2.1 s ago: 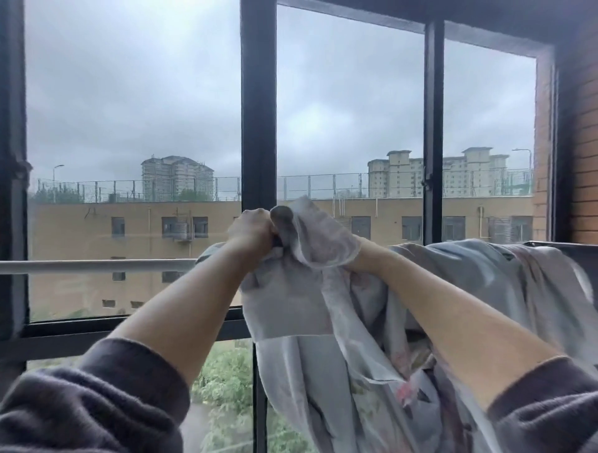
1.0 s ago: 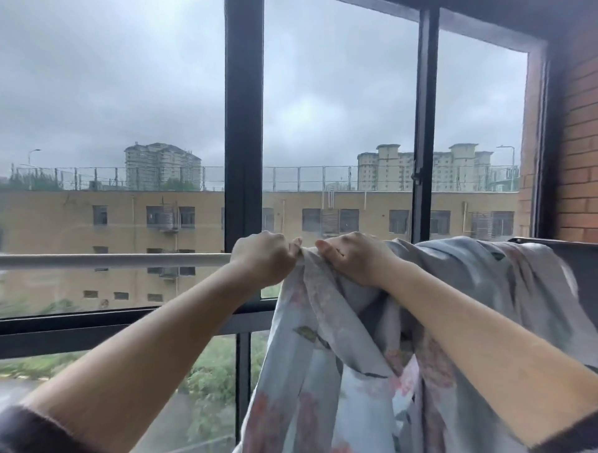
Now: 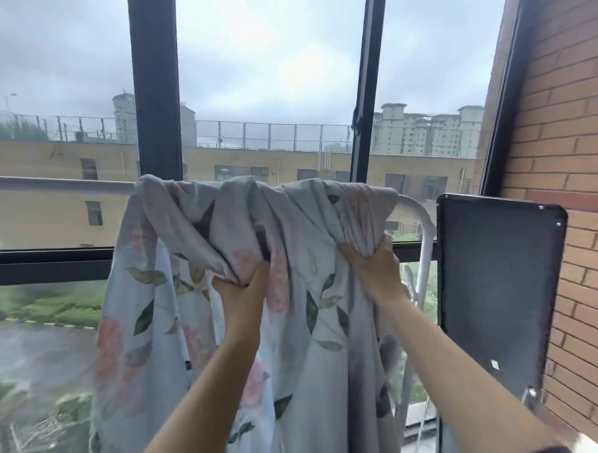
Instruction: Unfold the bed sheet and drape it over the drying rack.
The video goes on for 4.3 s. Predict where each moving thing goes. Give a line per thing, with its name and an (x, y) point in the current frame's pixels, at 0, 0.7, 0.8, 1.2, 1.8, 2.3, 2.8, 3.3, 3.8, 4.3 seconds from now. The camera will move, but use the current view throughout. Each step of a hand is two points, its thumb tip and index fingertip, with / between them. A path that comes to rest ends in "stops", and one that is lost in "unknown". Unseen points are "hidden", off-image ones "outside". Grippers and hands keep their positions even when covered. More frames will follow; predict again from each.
floral bed sheet: (257, 318) (251, 332) (254, 329) (274, 330) (260, 326) (265, 321) (276, 308) (327, 277) (343, 284) (328, 279)
left hand: (270, 260)/(235, 256) (271, 363)/(267, 373) (267, 374)/(265, 385) (262, 317)/(253, 315) (254, 321)/(247, 322) (284, 334)/(276, 319) (264, 226)/(250, 223) (307, 171)/(298, 177) (320, 179)/(310, 187) (261, 162)/(270, 170)
right hand: (341, 243)/(371, 231) (339, 374)/(340, 384) (338, 381)/(336, 400) (346, 323)/(346, 306) (332, 326)/(329, 317) (328, 351)/(324, 343) (366, 221)/(364, 220) (394, 174)/(383, 174) (352, 179)/(357, 190) (296, 188)/(298, 193)

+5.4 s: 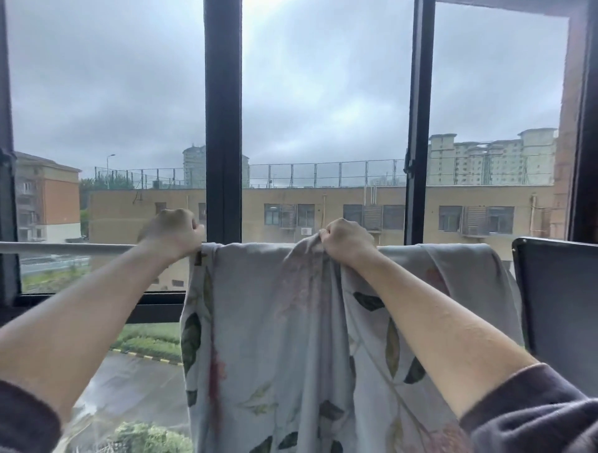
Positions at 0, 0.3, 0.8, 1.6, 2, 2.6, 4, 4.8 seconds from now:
floral bed sheet: (336, 350) (336, 363) (299, 361) (275, 357) (285, 355) (274, 361) (259, 360) (338, 356)
left hand: (194, 224)/(189, 234) (213, 275)/(197, 276) (160, 217)/(142, 239) (224, 235)/(219, 244) (241, 230)/(245, 235) (205, 229)/(207, 248) (239, 244)/(231, 259) (361, 234)/(360, 245)
right hand: (322, 227)/(327, 244) (316, 232)/(315, 249) (320, 231)/(323, 248) (305, 234)/(315, 255) (350, 240)/(354, 248) (357, 238)/(361, 256) (397, 240)/(402, 254) (464, 237)/(470, 233)

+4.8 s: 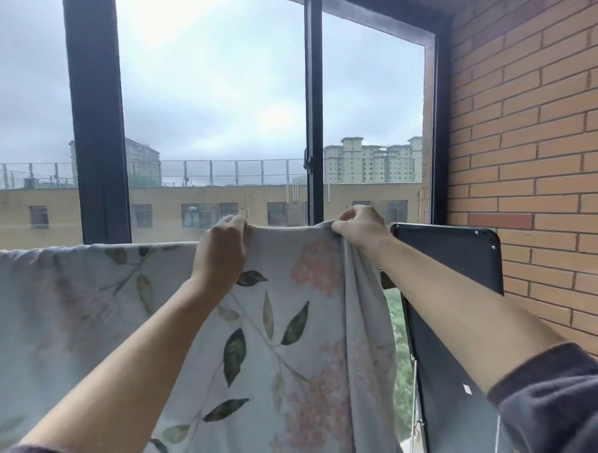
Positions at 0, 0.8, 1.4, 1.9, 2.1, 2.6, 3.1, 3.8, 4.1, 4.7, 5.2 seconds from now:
floral bed sheet: (220, 350) (74, 364) (73, 376) (61, 380) (76, 374) (111, 362) (127, 358) (135, 354) (133, 360) (137, 354) (176, 368)
left hand: (240, 226)/(241, 237) (71, 217)/(73, 231) (128, 227)/(125, 241) (119, 231)/(118, 248) unknown
right hand: (333, 223)/(339, 219) (192, 216)/(196, 216) (225, 266)/(217, 270) unknown

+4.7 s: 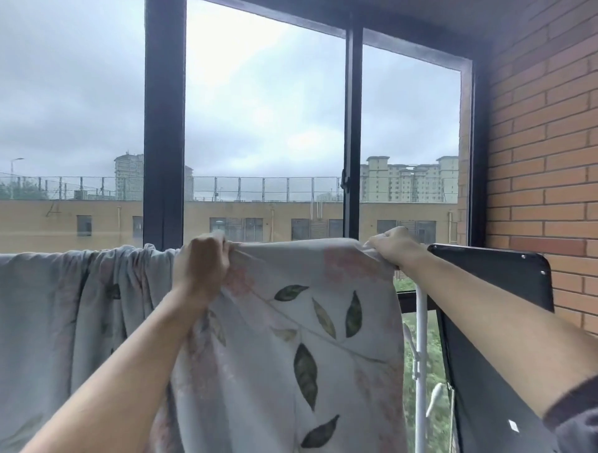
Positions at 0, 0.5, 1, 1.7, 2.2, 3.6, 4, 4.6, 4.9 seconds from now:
floral bed sheet: (210, 350) (242, 366) (256, 368) (253, 360) (267, 352) (284, 359) (303, 372) (308, 375) (315, 372)
left hand: (224, 239)/(220, 249) (303, 254)/(297, 254) (298, 243)/(297, 255) (254, 242)/(254, 238) (230, 244)/(224, 254) (268, 246)/(265, 253) (336, 260)/(328, 249) (341, 266)/(326, 265) (339, 267)/(323, 266)
right hand: (369, 242)/(372, 253) (390, 259)/(373, 268) (372, 285)/(359, 285) (401, 248)/(396, 261) (432, 239)/(429, 242) (420, 247)/(419, 250) (419, 266)/(420, 266) (420, 261)/(423, 266) (432, 258)/(427, 254)

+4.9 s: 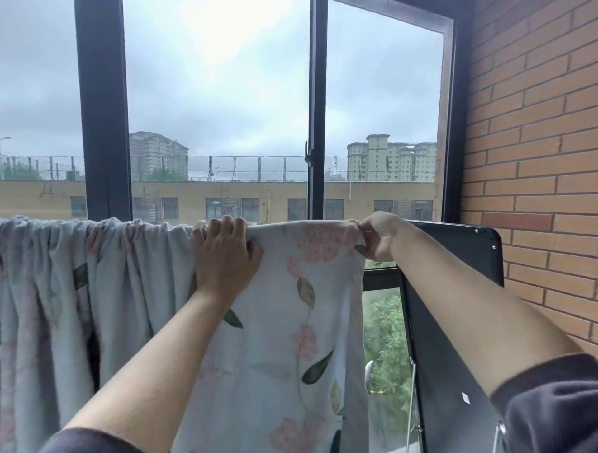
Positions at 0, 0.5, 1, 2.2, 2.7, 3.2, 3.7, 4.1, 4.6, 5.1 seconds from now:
floral bed sheet: (215, 350) (223, 344) (223, 346) (219, 342) (173, 336) (134, 336) (64, 348) (38, 349) (39, 344) outside
left hand: (251, 240)/(237, 239) (253, 240)/(238, 240) (254, 240)/(240, 240) (252, 233)/(245, 237) (197, 222)/(188, 241) (111, 223)/(102, 241) outside (10, 223)/(12, 246) outside outside
right hand: (361, 230)/(351, 226) (363, 220)/(358, 219) (351, 240)/(348, 243) (322, 223)/(326, 229) (287, 216)/(294, 235) (281, 220)/(293, 239) (278, 216)/(290, 238) (190, 220)/(195, 243) (122, 220)/(140, 245) (97, 217)/(104, 242)

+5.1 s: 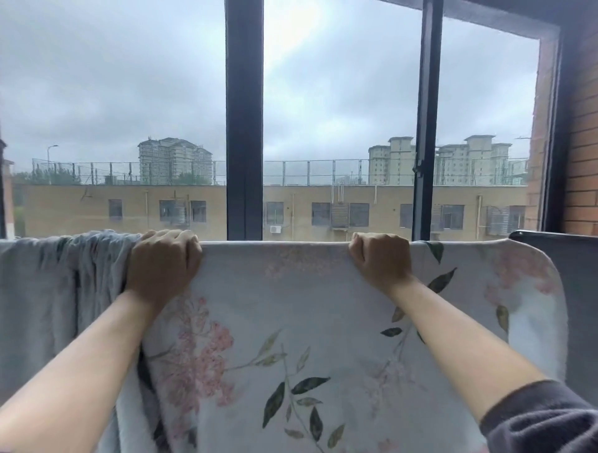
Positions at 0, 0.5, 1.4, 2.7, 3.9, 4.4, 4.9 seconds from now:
floral bed sheet: (285, 346) (246, 348) (408, 337) (522, 334) (528, 353) (525, 373) (525, 379)
left hand: (189, 236)/(184, 254) (204, 238)/(193, 255) (438, 240)/(429, 251) (571, 227)/(568, 241) (570, 231)/(550, 237) (576, 274)/(560, 271) outside
right hand: (357, 233)/(363, 256) (333, 246)/(336, 247) (561, 252)/(565, 267) outside outside outside outside

